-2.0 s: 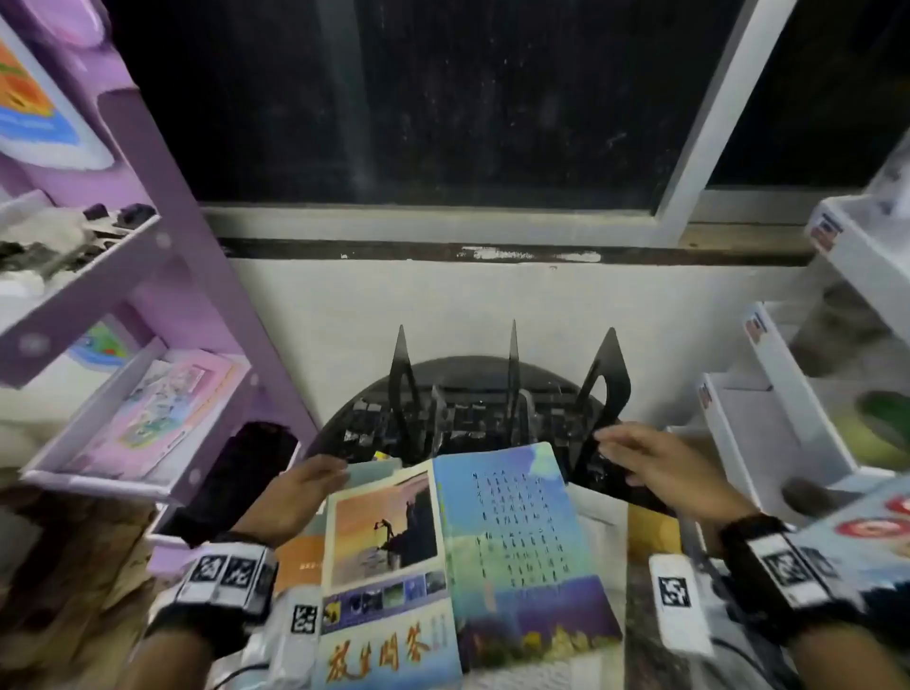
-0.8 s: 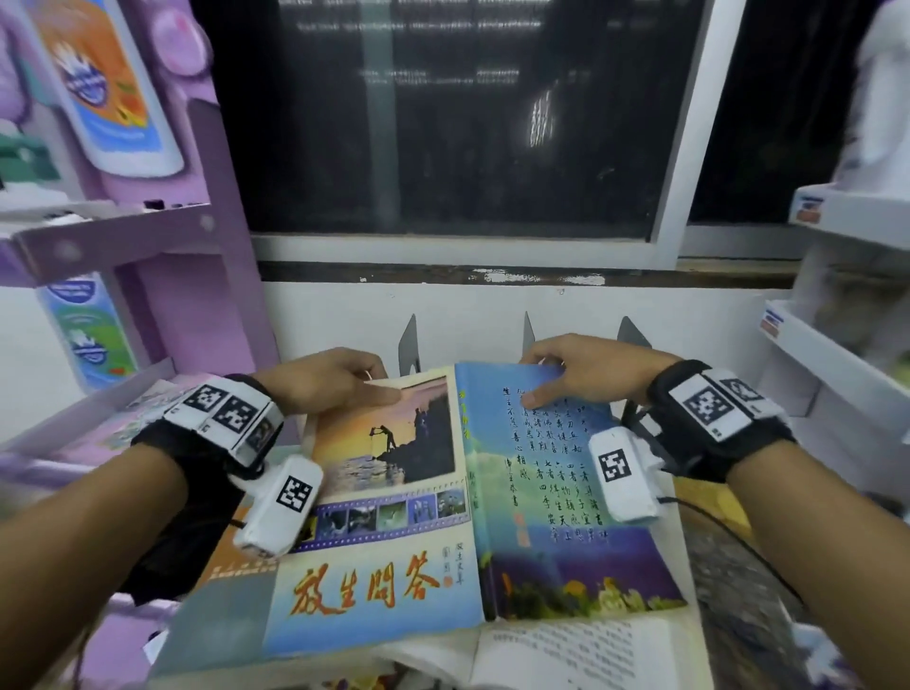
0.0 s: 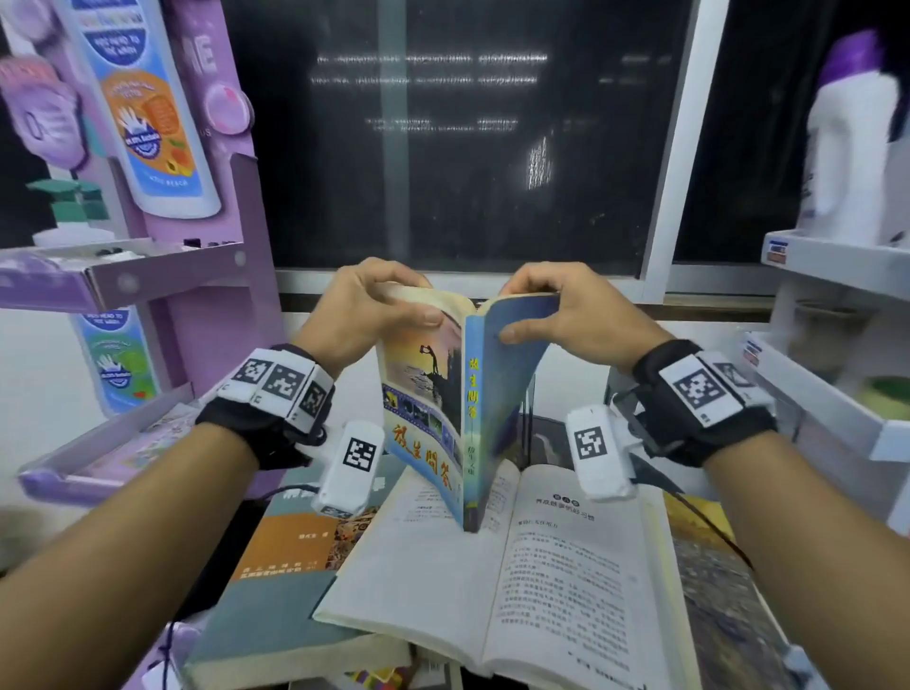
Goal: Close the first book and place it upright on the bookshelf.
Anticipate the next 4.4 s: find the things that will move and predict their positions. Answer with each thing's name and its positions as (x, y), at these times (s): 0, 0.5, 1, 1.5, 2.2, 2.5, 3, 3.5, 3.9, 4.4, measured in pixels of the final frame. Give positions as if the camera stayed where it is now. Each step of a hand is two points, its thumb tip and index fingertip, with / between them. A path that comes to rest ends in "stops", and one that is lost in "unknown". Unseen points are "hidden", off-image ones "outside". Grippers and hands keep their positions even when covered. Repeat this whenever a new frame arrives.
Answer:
blue paperback with sunset picture: (469, 405) (445, 406) (437, 409) (432, 407) (442, 397) (462, 388) (477, 363) (465, 359) (446, 383) (434, 390)
left hand: (441, 317)/(429, 296) (451, 323)/(431, 266) (430, 330)/(416, 306) (415, 311)/(395, 297) (420, 293)/(405, 278) (420, 290)/(418, 276) (412, 335)/(412, 325) (420, 353)/(425, 347) (418, 356)/(426, 346) (416, 365)/(426, 349)
right hand: (496, 333)/(504, 313) (467, 337)/(462, 289) (470, 293)/(435, 325) (452, 327)/(447, 296) (463, 337)/(449, 279) (475, 326)/(464, 275) (487, 304)/(490, 272) (471, 308)/(478, 284) (451, 341)/(455, 320) (419, 351)/(432, 332)

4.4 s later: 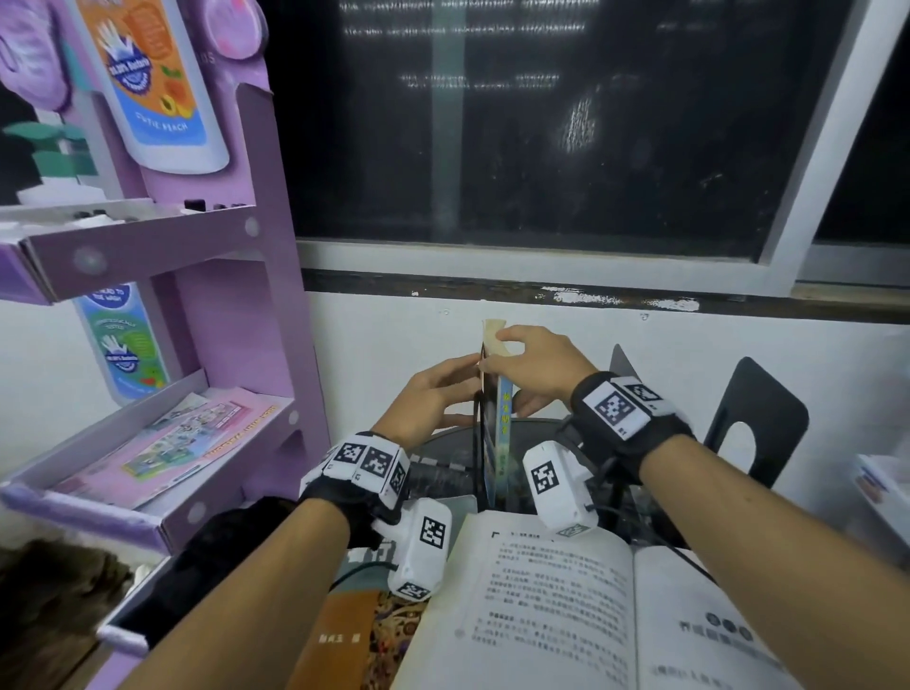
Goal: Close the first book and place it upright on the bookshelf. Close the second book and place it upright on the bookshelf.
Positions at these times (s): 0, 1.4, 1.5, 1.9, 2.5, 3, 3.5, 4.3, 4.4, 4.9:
blue paperback with sunset picture: (499, 413) (477, 424) (478, 426) (491, 438) (568, 535) stops
pale yellow paperback: (626, 615) (626, 615) (626, 615) (626, 615) (626, 615) (597, 657) (591, 649) (590, 647) (589, 642) (589, 623)
left hand: (477, 379)/(489, 356) (466, 403)/(479, 379) (467, 403)/(479, 375) (468, 412)/(472, 397) (505, 463)/(514, 454) (549, 549)/(532, 527) (544, 580)/(528, 536) (523, 578)/(507, 513) (516, 569)/(502, 505) (485, 527)/(475, 478)
right hand: (481, 359)/(495, 331) (452, 371)/(478, 345) (454, 367)/(478, 346) (483, 376)/(487, 371) (612, 476)/(611, 473) (715, 591)/(709, 566) (705, 629)/(725, 600) (693, 593)/(690, 547) (691, 585)/(685, 540) (696, 561)/(680, 496)

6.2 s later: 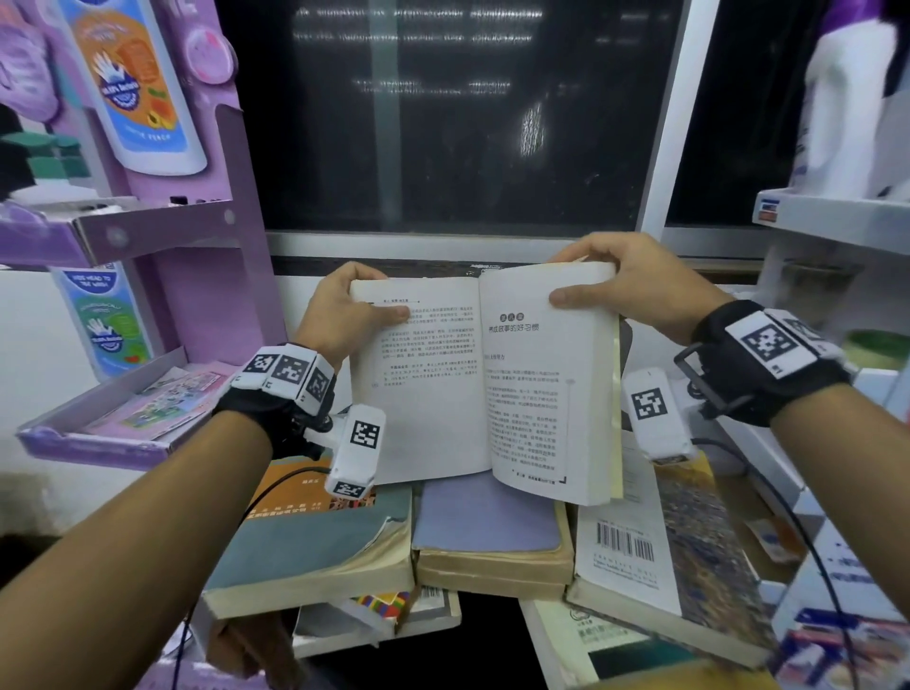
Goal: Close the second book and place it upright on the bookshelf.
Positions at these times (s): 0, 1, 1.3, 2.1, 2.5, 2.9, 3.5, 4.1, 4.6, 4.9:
pale yellow paperback: (485, 381) (465, 362) (461, 364) (471, 365) (481, 382) (474, 386) (486, 381) (483, 345) (464, 339) (456, 351)
left hand: (412, 313)/(389, 288) (477, 246)/(479, 256) (441, 267)/(449, 263) (431, 273)/(435, 270) (443, 276)/(447, 276) (436, 273)/(451, 283) (422, 283)/(431, 286) (419, 304)/(415, 301) (417, 313)/(422, 299) (417, 312)/(422, 300)
right hand: (549, 296)/(554, 268) (482, 267)/(481, 263) (478, 294)/(482, 271) (493, 291)/(509, 272) (485, 315)/(506, 284) (468, 336)/(465, 273) (502, 318)/(501, 272) (498, 288)/(497, 258) (465, 295)/(471, 264) (449, 312)/(457, 279)

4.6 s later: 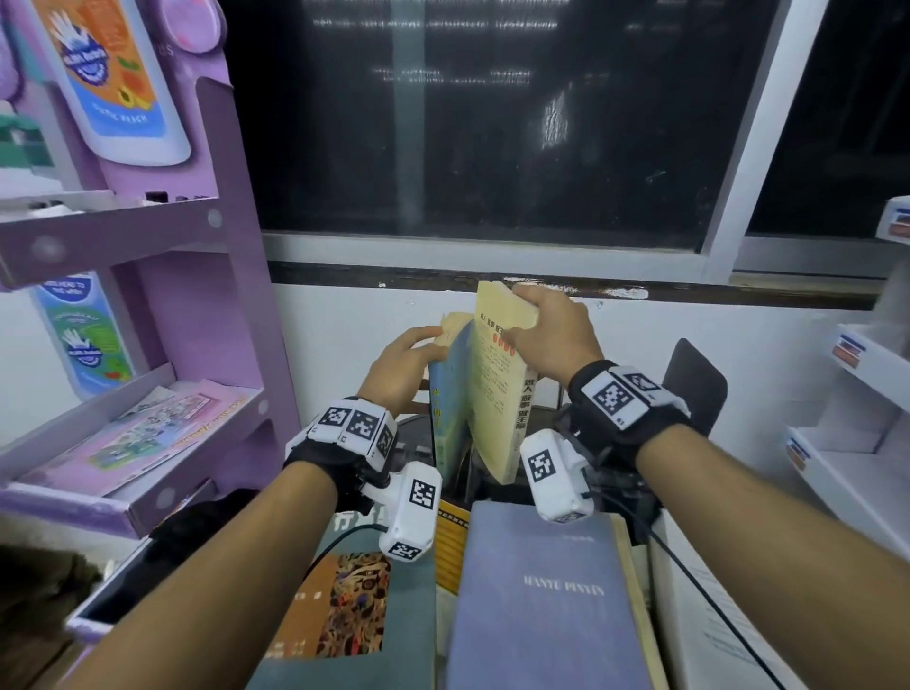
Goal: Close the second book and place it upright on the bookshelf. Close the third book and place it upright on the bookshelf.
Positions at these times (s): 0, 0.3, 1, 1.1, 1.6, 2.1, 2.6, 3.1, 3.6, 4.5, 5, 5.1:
pale yellow paperback: (502, 384) (482, 390) (454, 402) (450, 403) (445, 405) (444, 402) (450, 407) (450, 420) (404, 494) stops
thick gray-green book with orange band: (355, 605) (355, 605) (355, 605) (355, 605) (355, 605) (355, 605) (355, 605) (355, 605) (355, 605) (345, 579) stops
left hand: (442, 350)/(449, 330) (442, 349)/(449, 331) (446, 344)/(451, 329) (446, 342)/(449, 328) (446, 341)/(448, 327) (450, 345)/(449, 329) (451, 347)/(450, 331) (443, 348)/(443, 339) (386, 382)/(384, 370) (291, 531)/(283, 516) (289, 567)/(272, 518) (283, 577)/(270, 516)
right hand: (506, 328)/(513, 285) (483, 345)/(492, 301) (456, 377)/(462, 319) (451, 395)/(457, 323) (445, 397)/(451, 333) (441, 409)/(453, 334) (439, 412)/(454, 336) (442, 403)/(463, 339) (401, 430)/(437, 365) (349, 545)/(419, 474) (367, 581)/(414, 543) (375, 596)/(416, 553)

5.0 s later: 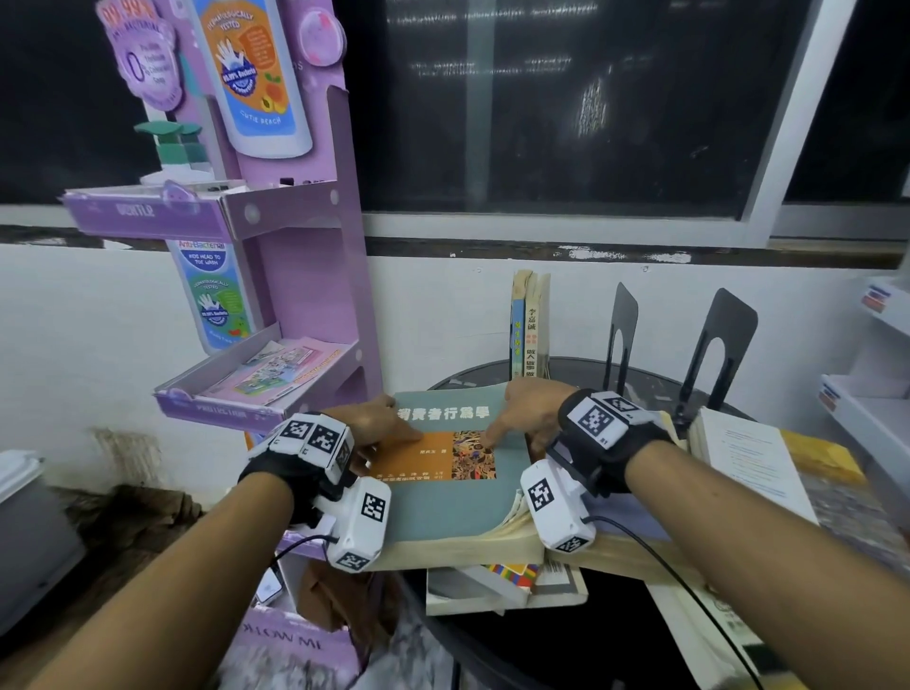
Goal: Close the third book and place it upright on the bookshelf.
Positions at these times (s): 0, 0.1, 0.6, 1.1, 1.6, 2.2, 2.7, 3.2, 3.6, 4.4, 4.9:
thick gray-green book with orange band: (445, 469) (446, 470) (449, 462) (442, 411) (453, 370) (447, 378) (441, 391) (453, 401) (459, 397) (477, 396) (479, 394)
left hand: (420, 435)/(398, 411) (416, 441)/(396, 410) (412, 426)/(387, 392) (399, 380)/(392, 351) (416, 362)/(388, 302) (414, 324)/(405, 299) (380, 287)/(415, 297) (421, 318)/(407, 291) (419, 296)/(392, 273) (445, 256)/(469, 278) (449, 243)/(446, 249)
right hand: (479, 440)/(506, 426) (485, 449)/(508, 431) (489, 452)/(512, 422) (484, 408)/(507, 332) (504, 360)/(520, 274) (466, 347)/(496, 305) (417, 358)/(453, 297) (424, 357)/(443, 318) (470, 351)/(485, 280) (485, 336)/(501, 267) (493, 353)/(502, 261)

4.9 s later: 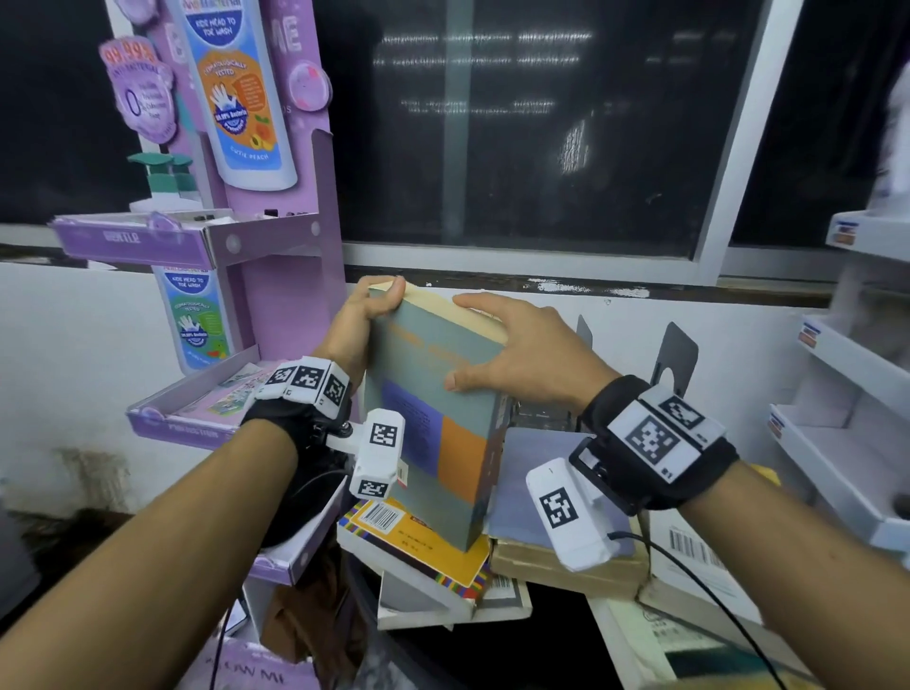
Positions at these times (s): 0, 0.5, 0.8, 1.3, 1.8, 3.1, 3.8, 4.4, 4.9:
thick gray-green book with orange band: (434, 415) (473, 376) (520, 343) (593, 330) (575, 331) (525, 359) (517, 364) stops
left hand: (407, 278)/(408, 283) (455, 217)/(454, 234) (458, 186)/(477, 216) (483, 297)/(472, 284) (497, 311)/(487, 298) (500, 321)/(501, 309) (501, 346)/(499, 314) (503, 348)/(494, 308) (502, 349)/(496, 318)
right hand: (440, 377)/(454, 295) (494, 328)/(509, 254) (545, 282)/(563, 217) (614, 266)/(637, 215) (585, 271)/(602, 249) (520, 316)/(535, 298) (501, 320)/(515, 296) (499, 322)/(516, 297) (492, 344)/(509, 303)

